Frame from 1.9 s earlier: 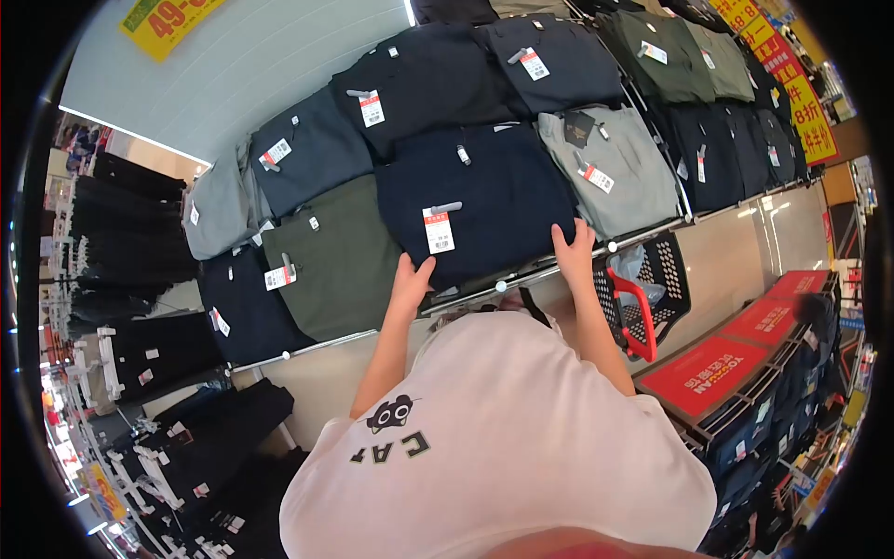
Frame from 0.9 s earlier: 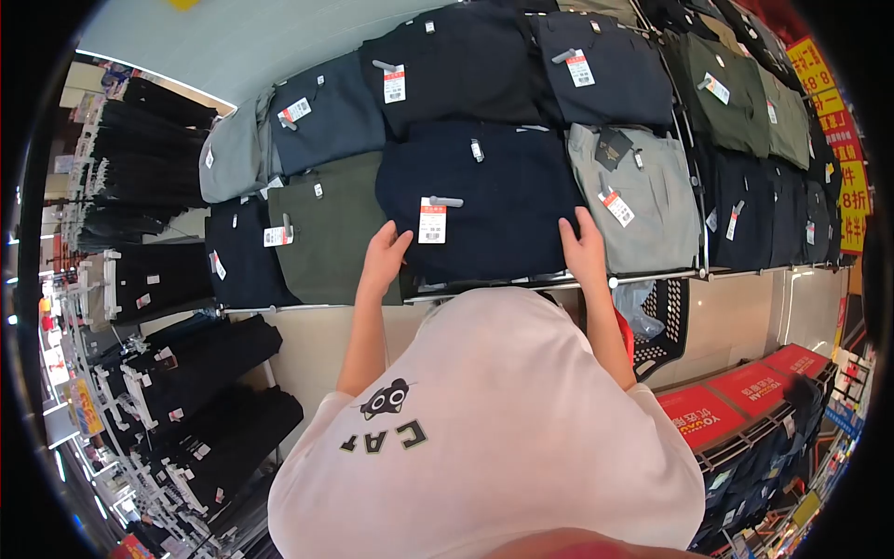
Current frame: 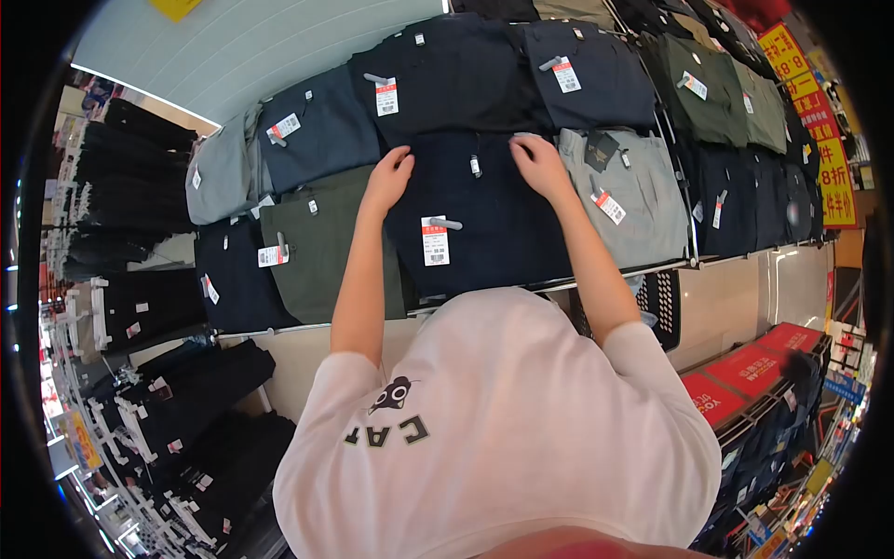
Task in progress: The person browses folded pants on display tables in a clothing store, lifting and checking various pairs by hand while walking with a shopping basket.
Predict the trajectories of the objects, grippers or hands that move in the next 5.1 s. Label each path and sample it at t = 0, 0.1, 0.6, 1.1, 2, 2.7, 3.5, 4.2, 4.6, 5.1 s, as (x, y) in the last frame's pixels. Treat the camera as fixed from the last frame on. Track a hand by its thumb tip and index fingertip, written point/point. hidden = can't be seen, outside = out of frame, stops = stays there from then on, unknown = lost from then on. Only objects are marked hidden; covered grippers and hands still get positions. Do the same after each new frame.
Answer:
black shopping basket cart with red handle: (654, 307) (654, 307) (631, 324) (674, 326) (707, 301) (724, 291) (724, 291) (719, 295) (726, 295) (746, 301)
left hand: (410, 158)/(409, 152) (387, 180)/(392, 175) (491, 254)/(496, 269) (585, 325)/(575, 323) (613, 230)/(588, 218) (611, 253)/(612, 248) (616, 240)/(614, 246) (600, 110)/(602, 118) (635, 142)/(637, 151) (666, 252)/(669, 262)
right hand: (514, 146)/(513, 138) (569, 185)/(567, 181) (622, 344)/(647, 347) (647, 336)/(649, 341) (695, 316)/(696, 321) (670, 246)/(673, 237) (688, 266)/(686, 270) (702, 315)/(704, 321) (715, 312)/(715, 319) (738, 306)/(737, 310)

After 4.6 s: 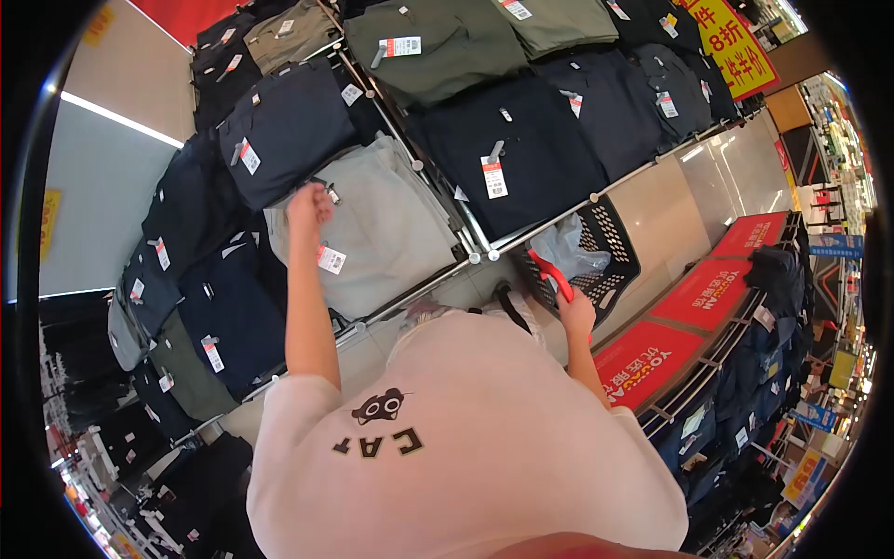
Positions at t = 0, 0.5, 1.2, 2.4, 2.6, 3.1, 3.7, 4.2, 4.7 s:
black shopping basket cart with red handle: (578, 260) (626, 249) (633, 237) (658, 199) (658, 199) (658, 199) (652, 213) (665, 205) (675, 196)
left hand: (310, 184)/(322, 189) (407, 273)/(418, 281) (401, 271)/(407, 273) (489, 212)/(488, 216) (488, 213)/(489, 217) (483, 212)/(487, 219) (532, 199)/(527, 225) (588, 165)/(589, 181) (569, 145)/(574, 160)
right hand: (559, 291)/(568, 297) (604, 266)/(609, 268) (620, 255)/(623, 258) (589, 157)/(594, 162) (589, 157)/(595, 163) (589, 158)/(594, 163) (640, 228)/(646, 230) (663, 210)/(664, 214) (680, 191)/(680, 199)

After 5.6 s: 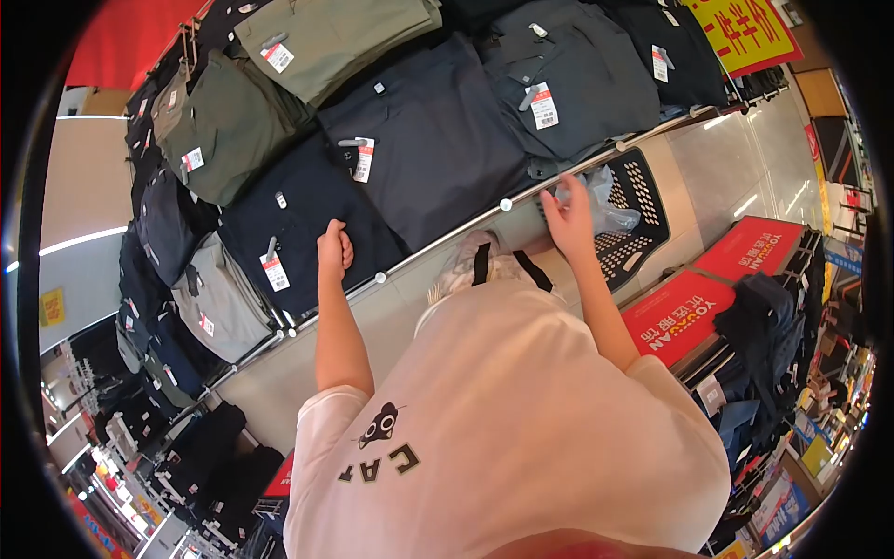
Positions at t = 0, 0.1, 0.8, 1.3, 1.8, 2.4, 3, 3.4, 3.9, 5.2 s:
black shopping basket cart with red handle: (617, 217) (617, 217) (617, 217) (617, 217) (606, 218) (648, 202) (667, 191) (692, 167) stops
left hand: (342, 223)/(342, 244) (341, 222)/(342, 245) (338, 223)/(341, 245) (338, 224)/(342, 245) (339, 225)/(345, 247) (422, 202)/(437, 226) (507, 148)/(511, 172) (544, 130)/(537, 144) (522, 135)/(526, 145) (517, 87)/(512, 90)
right hand: (543, 196)/(563, 177) (509, 165)/(529, 142) (521, 151)/(527, 155) (497, 152)/(509, 147) (562, 226)/(584, 225) (630, 189)/(639, 196) (667, 177)/(677, 180) (640, 97)/(658, 84) (638, 107)/(647, 114) (604, 6)/(605, 10)

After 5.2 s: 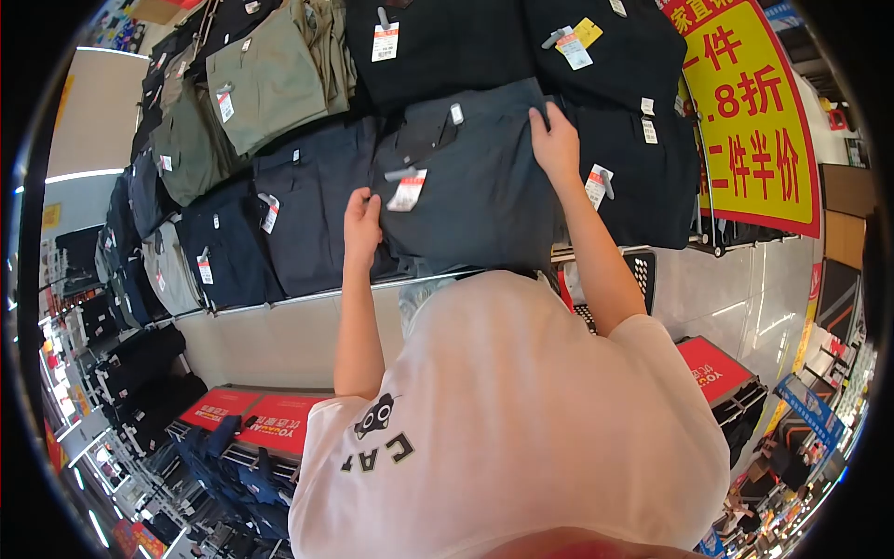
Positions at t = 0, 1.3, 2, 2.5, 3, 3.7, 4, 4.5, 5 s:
black shopping basket cart with red handle: (629, 286) (629, 286) (629, 286) (629, 286) (629, 286) (629, 286) (629, 286) (605, 309) (615, 322)
folded black pants with dark brand tag: (440, 45) (442, 37) (439, 30) (394, 23) (442, 35) stops
left hand: (380, 200)/(380, 198) (384, 78)/(372, 90) (380, 63)/(366, 60) (436, 41)/(415, 32) (435, 46)/(414, 22) (411, 142)/(415, 133) (434, 224)/(437, 232) (448, 230)/(444, 235) (448, 233)/(441, 235)
right hand: (529, 112)/(537, 114) (502, 66)/(531, 68) (495, 30)/(502, 32) (386, 69)/(383, 35) (502, 48)/(511, 37) (588, 137)/(582, 134) (595, 212)/(590, 215) (565, 355)/(586, 353) (571, 355)/(573, 357)

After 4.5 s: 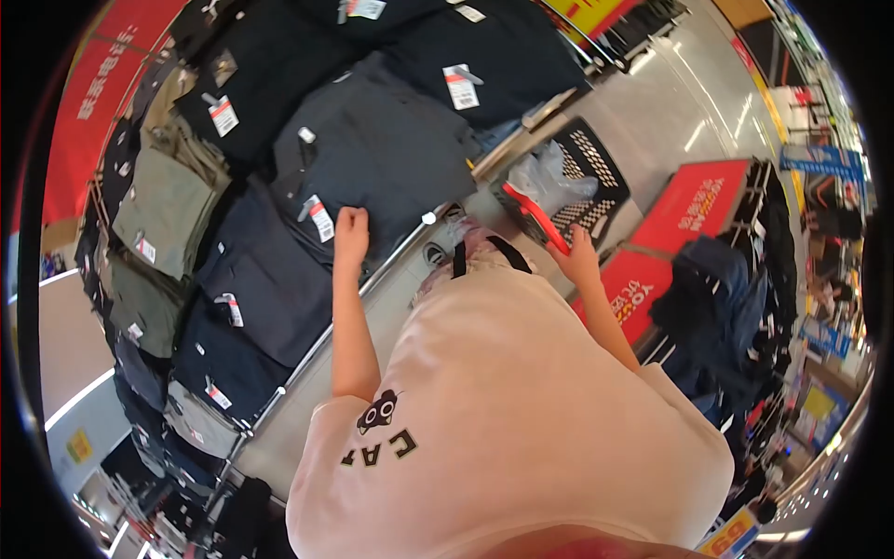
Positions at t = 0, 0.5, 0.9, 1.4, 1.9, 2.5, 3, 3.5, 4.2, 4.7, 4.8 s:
black shopping basket cart with red handle: (562, 186) (578, 189) (607, 172) (625, 137) (627, 114) (644, 72) stops
left hand: (363, 209)/(364, 217) (365, 213)/(363, 220) (408, 207)/(411, 209) (453, 157)/(456, 161) (459, 111)/(467, 117) (472, 120)/(474, 132) (476, 112)/(474, 121) (466, 105)/(472, 108) (481, 111)/(482, 113) (458, 69)/(460, 84) (410, 30)/(408, 42)
right hand: (550, 243)/(569, 229) (559, 241)/(564, 243) (594, 214)/(597, 216) (627, 178)/(629, 180) (649, 145)/(651, 149) (526, 25)/(531, 19) (526, 13)/(531, 14) (532, 20)/(537, 27) (524, 4)/(527, 11) outside outside

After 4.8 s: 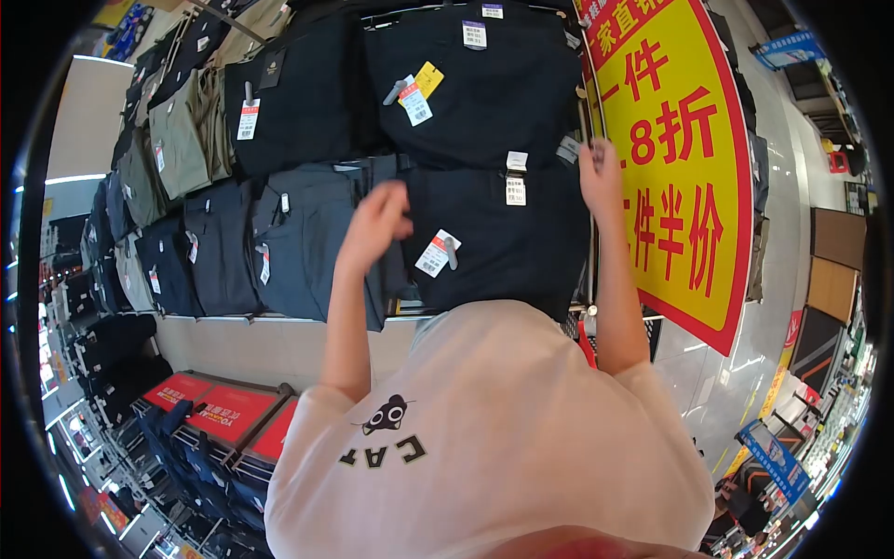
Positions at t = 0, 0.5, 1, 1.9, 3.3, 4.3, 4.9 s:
black shopping basket cart with red handle: (648, 340) (648, 340) (648, 340) (648, 340) (648, 340) (652, 383) (693, 379)
folded black pants with yellow tag: (472, 91) (471, 88) (466, 77) (473, 83) (486, 109) stops
left hand: (404, 194)/(405, 194) (397, 71)/(373, 75) (375, 70)/(365, 67) (413, 116)/(405, 121) (447, 228)/(451, 243) (617, 391)/(625, 390) (663, 389)/(662, 383)
right hand: (579, 146)/(593, 142) (550, 72)/(567, 70) (550, 69)/(574, 69) (544, 94)/(559, 94) (588, 296)/(583, 298) (612, 395)/(610, 394) (661, 395)/(657, 394)

